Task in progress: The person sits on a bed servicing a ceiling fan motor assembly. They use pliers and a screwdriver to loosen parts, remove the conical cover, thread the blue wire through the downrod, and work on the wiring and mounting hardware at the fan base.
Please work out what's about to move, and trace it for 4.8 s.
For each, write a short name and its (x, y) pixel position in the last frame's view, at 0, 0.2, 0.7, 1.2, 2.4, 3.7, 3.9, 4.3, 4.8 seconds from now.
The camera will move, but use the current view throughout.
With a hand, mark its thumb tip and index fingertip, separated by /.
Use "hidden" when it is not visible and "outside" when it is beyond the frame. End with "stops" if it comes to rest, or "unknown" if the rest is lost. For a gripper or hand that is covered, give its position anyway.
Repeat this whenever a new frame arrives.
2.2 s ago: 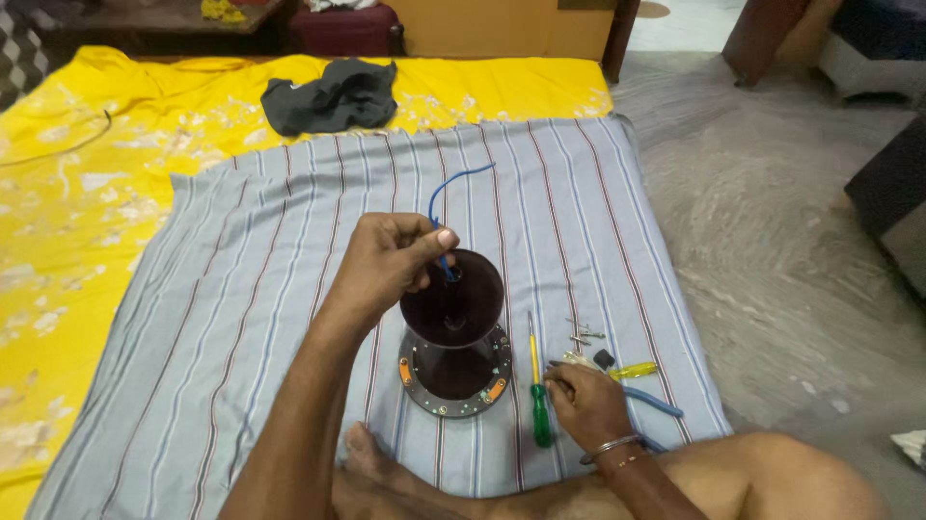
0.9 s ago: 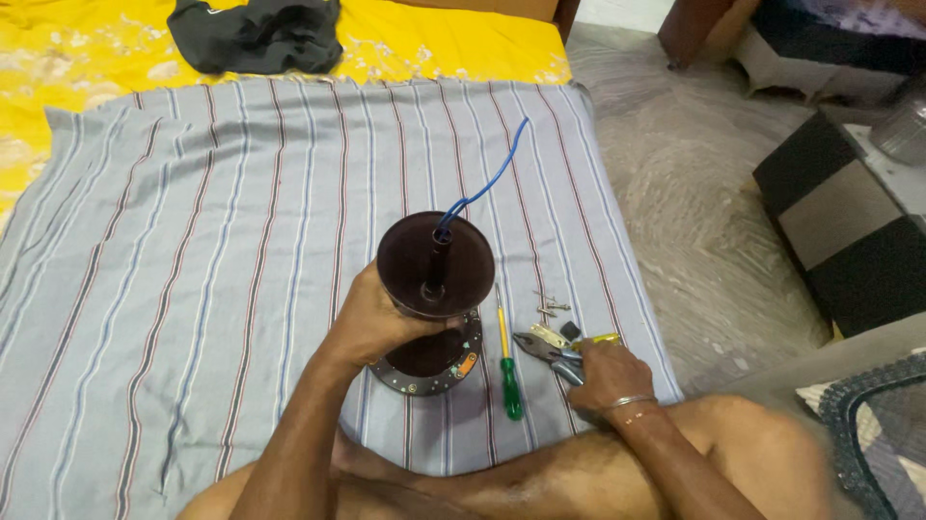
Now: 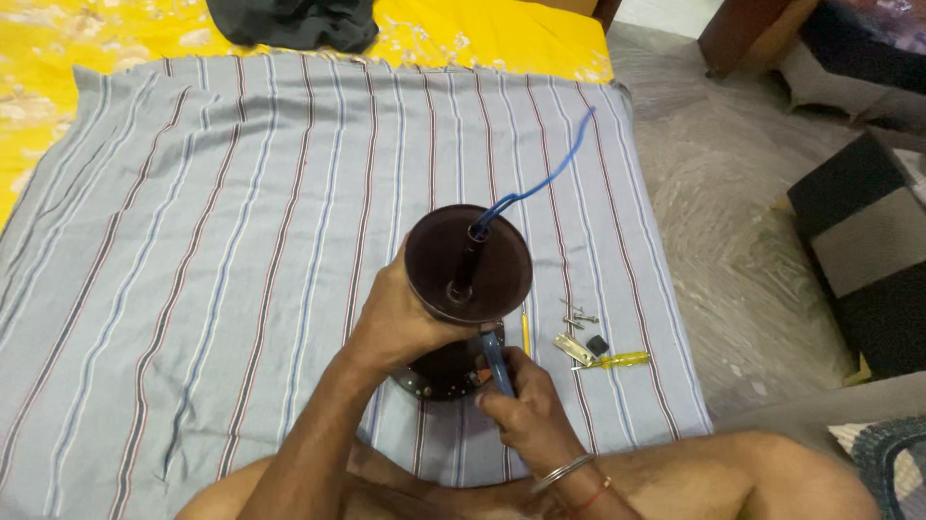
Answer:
ceiling fan motor with downrod and blue wire: (440, 381) (445, 381) (445, 376) (440, 381) (441, 387) (443, 396) (443, 400) (445, 399) (463, 415)
plain brown conical cover: (469, 266) (482, 269) (456, 256) (480, 282) (472, 271) (473, 267) (493, 275) (480, 260) (500, 241)
blue-handled pliers: (496, 361) (500, 373) (513, 362) (505, 396) (503, 383) (506, 380) (501, 384) (503, 385) (516, 383)
left hand: (494, 329)/(461, 237) (502, 328)/(463, 234) (498, 317)/(449, 230) (465, 350)/(456, 226) (496, 343)/(468, 247) (507, 327)/(470, 241) (514, 333)/(475, 239) (521, 313)/(472, 220) (525, 330)/(449, 179)
right hand: (484, 400)/(480, 375) (483, 400)/(486, 378) (496, 409)/(494, 367) (476, 423)/(487, 395) (475, 416)/(478, 380) (484, 399)/(481, 362) (480, 398)/(478, 370) (489, 401)/(483, 359) (490, 409)/(488, 376)

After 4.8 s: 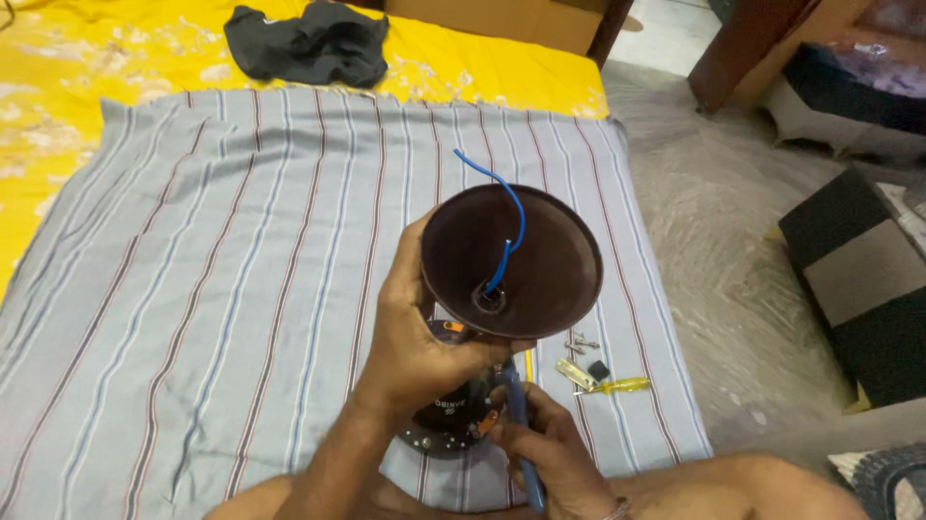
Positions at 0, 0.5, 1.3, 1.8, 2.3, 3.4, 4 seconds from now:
ceiling fan motor with downrod and blue wire: (450, 432) (450, 432) (450, 432) (450, 432) (450, 432) (479, 372) (523, 429)
plain brown conical cover: (512, 263) (487, 265) (422, 420) (564, 458) (582, 450) (542, 260) (548, 262)
brown conical cover with white logo: (451, 406) (451, 406) (451, 406) (451, 406) (451, 406) (451, 406) (505, 399)
blue-handled pliers: (518, 409) (542, 405) (602, 394) (607, 440) (622, 433) stops
left hand: (536, 348)/(464, 205) (554, 361)/(466, 208) outside/(355, 362) outside/(563, 404) outside/(589, 390) (477, 364)/(460, 334) (503, 354)/(496, 332)
right hand: (497, 432)/(494, 399) (519, 430)/(495, 385) (619, 452)/(616, 409) (623, 443)/(617, 431) (645, 497)/(644, 430) (564, 250)/(549, 269) (586, 456)/(574, 427)

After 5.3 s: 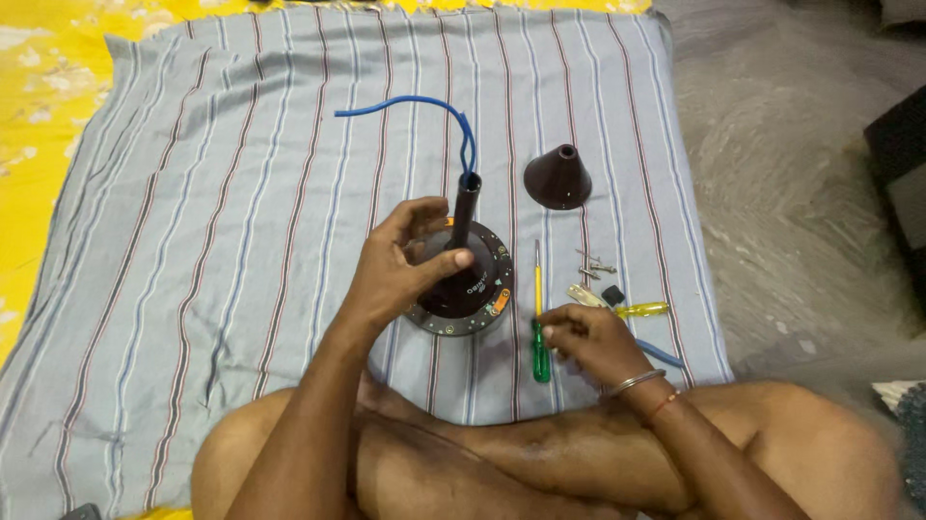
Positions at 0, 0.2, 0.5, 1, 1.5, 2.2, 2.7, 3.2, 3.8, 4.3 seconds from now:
ceiling fan motor with downrod and blue wire: (466, 300) (453, 307) (450, 301) (449, 315) stops
brown conical cover with white logo: (463, 279) (454, 272) (459, 269) (451, 269) (449, 257) (454, 264) (456, 261) (457, 260) (465, 265) (464, 269)
blue-handled pliers: (648, 350) (648, 350) (648, 350) (648, 350) (648, 350) (576, 337) (525, 330) (503, 321) (500, 340) (505, 337)
left hand: (466, 251)/(445, 199) (471, 291)/(440, 213) (460, 304)/(430, 227) (451, 258)/(448, 226) (451, 250)/(442, 213) (451, 249)/(438, 219) (431, 219)/(442, 231) (427, 220)/(440, 226) (480, 241)/(440, 211) (485, 247)/(442, 211)
right hand: (548, 333)/(542, 322) (522, 341)/(529, 314) (491, 303)/(502, 277) (486, 270)/(480, 261) (489, 264)/(486, 256) (610, 355)/(608, 329) (525, 346)/(516, 337) (498, 325)/(488, 316) (491, 335)/(489, 330) (498, 339)/(490, 332)

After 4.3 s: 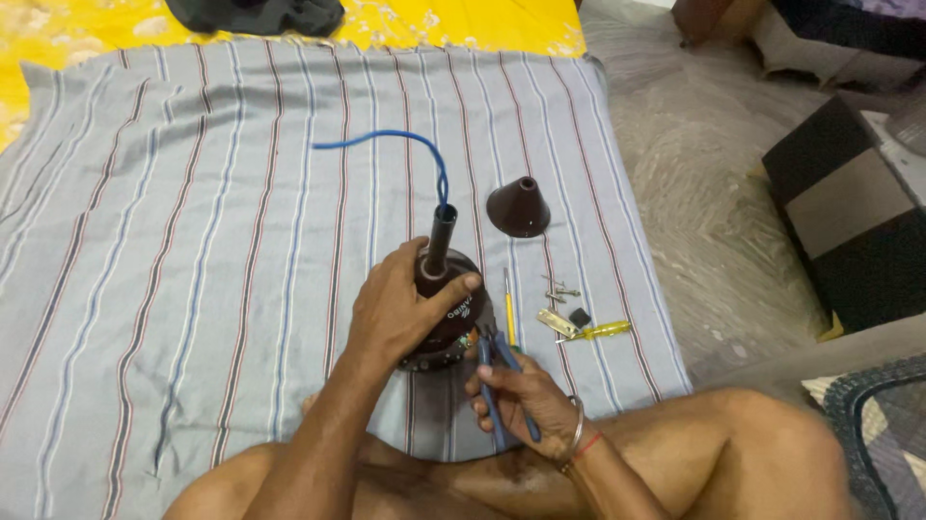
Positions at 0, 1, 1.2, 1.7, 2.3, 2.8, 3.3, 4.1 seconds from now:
brown conical cover with white logo: (449, 300) (457, 285) (452, 285) (457, 294) (459, 285) (456, 276) (455, 276) (453, 268)
blue-handled pliers: (498, 367) (504, 355) (508, 354) (513, 352) (507, 348) (520, 333) (559, 358) (569, 357)
left hand: (472, 278)/(423, 244) (474, 309)/(435, 228) (474, 310)/(435, 230) (473, 304)/(438, 222) (480, 288)/(437, 206) (496, 269)/(431, 192) (515, 279)/(450, 224) (429, 247)/(448, 231)
right hand: (486, 368)/(475, 362) (485, 357)/(481, 352) (493, 363)/(483, 354) (492, 365)/(480, 351) (487, 361)/(475, 344) (513, 359)/(504, 349) (594, 386)/(583, 354) (436, 275)/(453, 223)

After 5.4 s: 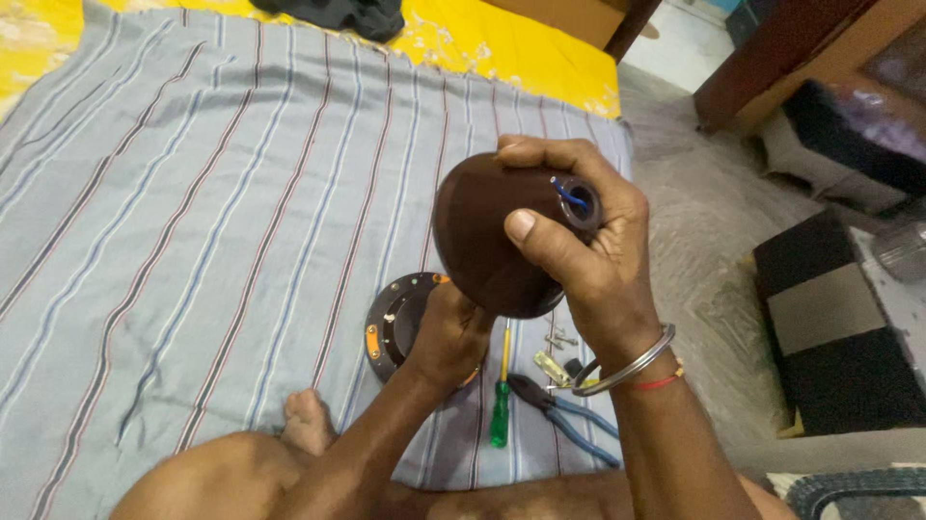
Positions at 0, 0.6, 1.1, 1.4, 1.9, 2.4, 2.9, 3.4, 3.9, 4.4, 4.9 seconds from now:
ceiling fan motor with downrod and blue wire: (407, 326) (399, 323) (445, 336) (446, 341) (435, 345) (461, 363) (462, 360) (457, 353) (452, 357) (457, 364) (461, 359)
brown conical cover with white logo: (506, 234) (618, 248) (535, 242) (533, 244) (544, 251) stops
yellow tester screwdriver: (589, 386) (589, 386) (589, 386) (589, 386) (589, 386) (589, 386) (589, 386) (567, 388) (564, 391) (563, 381) (554, 380)
left hand: (507, 290)/(518, 284) (519, 292)/(512, 245) (507, 297)/(499, 261) (484, 307)/(484, 272) (412, 309)/(432, 286) (417, 365)/(430, 336) (438, 344)/(442, 315) (431, 338)/(427, 324) (451, 350)/(442, 340) (446, 345)/(440, 335) (444, 334)/(441, 307)
right hand: (522, 236)/(518, 176) (634, 194)/(631, 195) (515, 202)/(539, 190) (521, 210)/(553, 192) (566, 395)/(560, 379) (533, 443)/(525, 421) (508, 456)/(507, 426) (592, 386)/(599, 377) (597, 400)/(596, 387) (598, 402)/(595, 387) (579, 388)/(584, 385)

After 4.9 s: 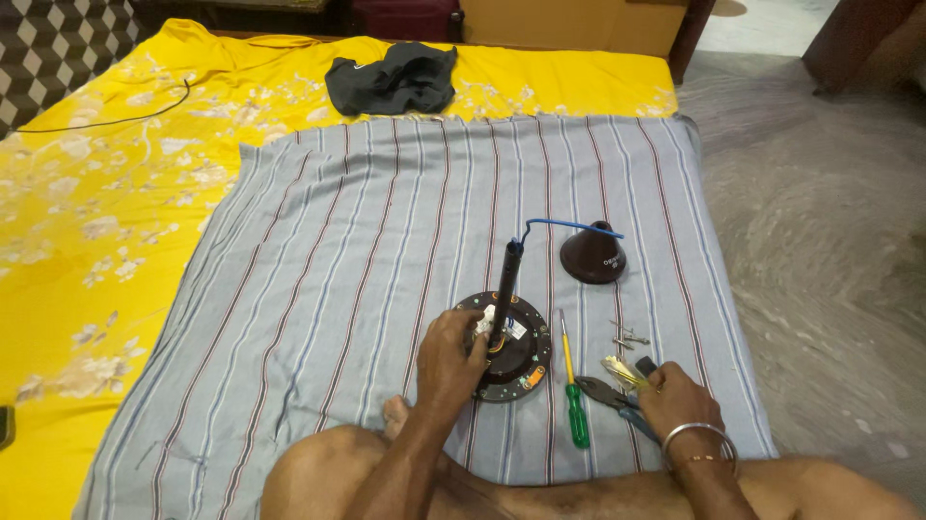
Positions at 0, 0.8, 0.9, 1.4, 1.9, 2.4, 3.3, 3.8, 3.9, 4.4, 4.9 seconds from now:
ceiling fan motor with downrod and blue wire: (501, 347) (511, 352) (510, 346) (510, 342) (506, 350) (538, 402) (528, 395) (529, 395) (530, 395) (534, 400) (535, 405)
yellow tester screwdriver: (634, 380) (594, 369) (585, 366) (541, 383) (541, 387) (593, 427) (562, 390) (559, 385) (560, 387) (569, 394) (562, 396)
left hand: (486, 329)/(481, 307) (515, 325)/(497, 306) (515, 319)/(503, 303) (510, 313)/(505, 311) (499, 306)/(505, 307) (524, 344)/(539, 360) (491, 309)/(510, 335) (492, 307)/(511, 334) (493, 309)/(512, 335) (508, 323)/(524, 346) (514, 334)/(532, 351)
right hand: (642, 376)/(651, 375) (592, 378)/(596, 361) (587, 372)/(589, 353) (538, 379)/(534, 378) (534, 374)/(526, 366) (589, 441)/(590, 436) (560, 391)/(569, 376) (560, 383)/(567, 371) (562, 383)/(567, 373) (571, 392)/(577, 381) (577, 395)/(578, 386)

